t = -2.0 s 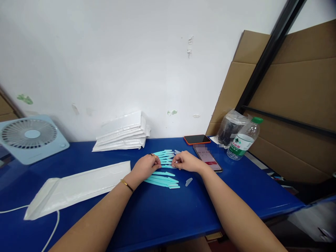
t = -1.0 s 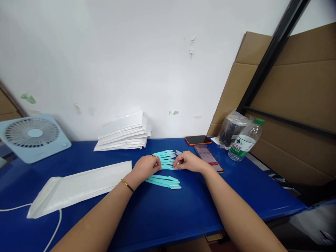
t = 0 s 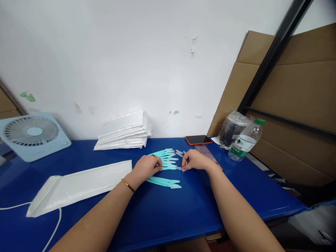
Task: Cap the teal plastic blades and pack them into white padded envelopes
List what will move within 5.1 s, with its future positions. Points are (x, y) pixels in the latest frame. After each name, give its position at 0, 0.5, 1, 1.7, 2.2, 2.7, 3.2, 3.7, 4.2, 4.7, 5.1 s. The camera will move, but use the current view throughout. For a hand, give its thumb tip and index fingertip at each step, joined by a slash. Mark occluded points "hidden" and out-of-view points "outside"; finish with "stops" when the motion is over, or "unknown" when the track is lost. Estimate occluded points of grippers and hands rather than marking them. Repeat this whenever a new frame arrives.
teal plastic blade: (164, 184) (164, 184) (164, 184) (164, 184) (164, 184) (164, 184) (164, 184) (164, 184) (164, 184) (165, 184) (165, 161)
teal plastic blade: (164, 181) (164, 181) (164, 181) (164, 181) (164, 181) (164, 181) (166, 177) (162, 156) (162, 160) hidden hidden
teal plastic blade: (164, 179) (164, 179) (165, 180) (162, 155) (162, 155) (165, 158) hidden hidden hidden hidden hidden
left hand: (162, 168)/(161, 170) (162, 169)/(161, 170) (163, 181)/(162, 179) (157, 155)/(157, 158) (156, 155)/(157, 157) (161, 157)/(161, 158) (165, 175)/(163, 177) (160, 153)/(155, 163) (162, 155)/(158, 164) (166, 187)/(166, 180) (162, 159)/(162, 166)
right hand: (184, 172)/(184, 168) (178, 175)/(181, 172) (182, 153)/(181, 153) (178, 155)/(177, 153) (176, 156)/(174, 154) (179, 151)/(177, 149) (185, 155)/(185, 155) (178, 153)/(175, 151) (171, 159)/(168, 156) (181, 151)/(177, 150) (184, 151)/(180, 149)

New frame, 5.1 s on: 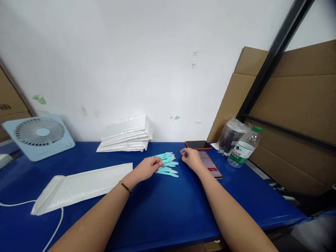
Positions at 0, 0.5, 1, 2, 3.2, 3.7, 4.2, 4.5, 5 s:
white padded envelope: (82, 187) (82, 187) (82, 187) (82, 187) (82, 187) (82, 187) (85, 190) (138, 193) (142, 189)
bunch of teal plastic blades: (166, 163) (166, 163) (166, 163) (165, 170) (170, 191) outside (194, 229) (209, 217) (196, 190)
left hand: (163, 162)/(162, 169) (157, 162)/(157, 170) (158, 162)/(157, 171) (163, 172)/(162, 168) (169, 174)/(170, 174) (177, 196)/(175, 198) (143, 188)/(130, 165) (143, 227)/(148, 207) (148, 212)/(143, 171)
right hand: (185, 156)/(180, 153) (176, 158)/(171, 157) (173, 161)/(168, 160) (173, 175)/(168, 169) (168, 199)/(171, 197) outside/(183, 243) (185, 219)/(191, 215) (195, 205)/(200, 204) (194, 183)/(196, 182)

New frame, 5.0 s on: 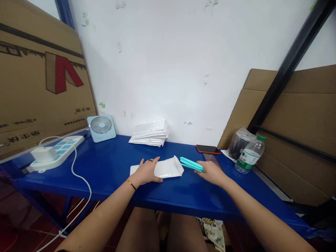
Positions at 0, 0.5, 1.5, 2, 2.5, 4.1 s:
white padded envelope: (159, 169) (161, 166) (172, 155) (168, 188) (167, 180) (177, 147)
white padded envelope: (150, 127) (150, 127) (150, 127) (150, 127) (150, 127) (144, 118)
left hand: (162, 183)/(160, 157) (160, 174)/(165, 160) (174, 159)/(176, 144) (159, 195)/(181, 184) (171, 198)/(178, 195) (145, 153)/(162, 151)
right hand: (197, 170)/(199, 170) (201, 168)/(198, 166) (189, 147)/(183, 143) (186, 210)/(181, 209) (180, 200)/(178, 193) (156, 117)/(156, 116)

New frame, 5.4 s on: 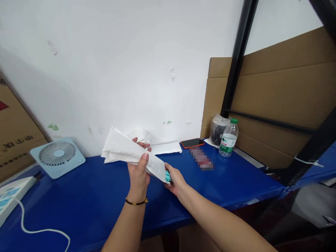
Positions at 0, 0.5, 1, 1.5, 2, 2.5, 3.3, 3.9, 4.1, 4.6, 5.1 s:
white padded envelope: (134, 153) (107, 161) (119, 164) (121, 188) (123, 184) stops
left hand: (146, 153)/(136, 141) (116, 156)/(110, 149) (101, 158)/(117, 148) (136, 198)/(141, 173) (154, 170)/(155, 165) (160, 168)/(159, 171) (159, 167)/(157, 170) (162, 173)/(160, 175) (158, 167)/(157, 170) (164, 174)/(161, 175) (163, 170)/(161, 171)
right hand: (166, 163)/(165, 168) (177, 154)/(179, 161) (174, 158)/(175, 164) (173, 168)/(172, 168) (179, 166)/(178, 166) (177, 164)/(177, 166) (177, 164)/(179, 164) (179, 171)/(180, 170) (179, 165)/(180, 165) (176, 173)/(177, 171) (179, 170)/(180, 168)

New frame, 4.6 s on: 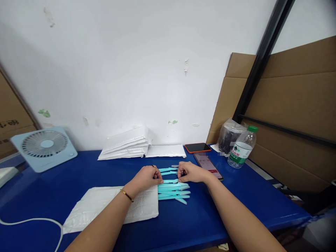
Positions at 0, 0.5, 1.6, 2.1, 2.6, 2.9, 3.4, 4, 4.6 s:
left hand: (164, 181)/(161, 181) (164, 177)/(161, 177) (160, 183)/(158, 183) (157, 180)/(154, 182) (154, 171)/(151, 174) (155, 167)/(152, 169) (156, 169)/(155, 170) (161, 174)/(160, 176) (164, 186)/(161, 187)
right hand: (179, 182)/(180, 180) (183, 179)/(183, 176) (184, 182)/(182, 179) (185, 175)/(181, 175) (183, 183)/(182, 179) (178, 174)/(178, 174) (183, 168)/(183, 168) (185, 176)/(186, 174) (185, 185)/(185, 182)

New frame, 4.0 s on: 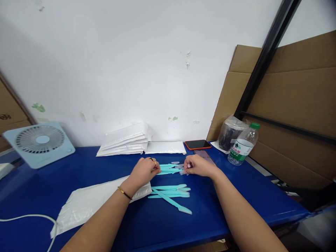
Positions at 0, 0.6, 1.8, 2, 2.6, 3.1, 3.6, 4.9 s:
teal plastic blade: (172, 202) (172, 202) (172, 202) (172, 202) (172, 202) (172, 202) (168, 181) hidden
teal plastic blade: (170, 196) (170, 196) (170, 196) (170, 196) (173, 193) (169, 176) hidden hidden
teal plastic blade: hidden hidden (173, 191) (170, 185) (169, 175) hidden hidden hidden
left hand: (161, 171)/(159, 173) (163, 183)/(160, 183) (166, 192)/(162, 189) (164, 184)/(160, 186) (167, 194)/(164, 193) (164, 189)/(162, 181) (161, 183)/(158, 181) (157, 167)/(157, 167)
right hand: (185, 172)/(186, 171) (184, 182)/(185, 178) (184, 186)/(184, 182) (183, 189)/(183, 185) (183, 177)/(184, 176) (184, 167)/(185, 167) (187, 185)/(188, 183) (178, 162)/(179, 163)

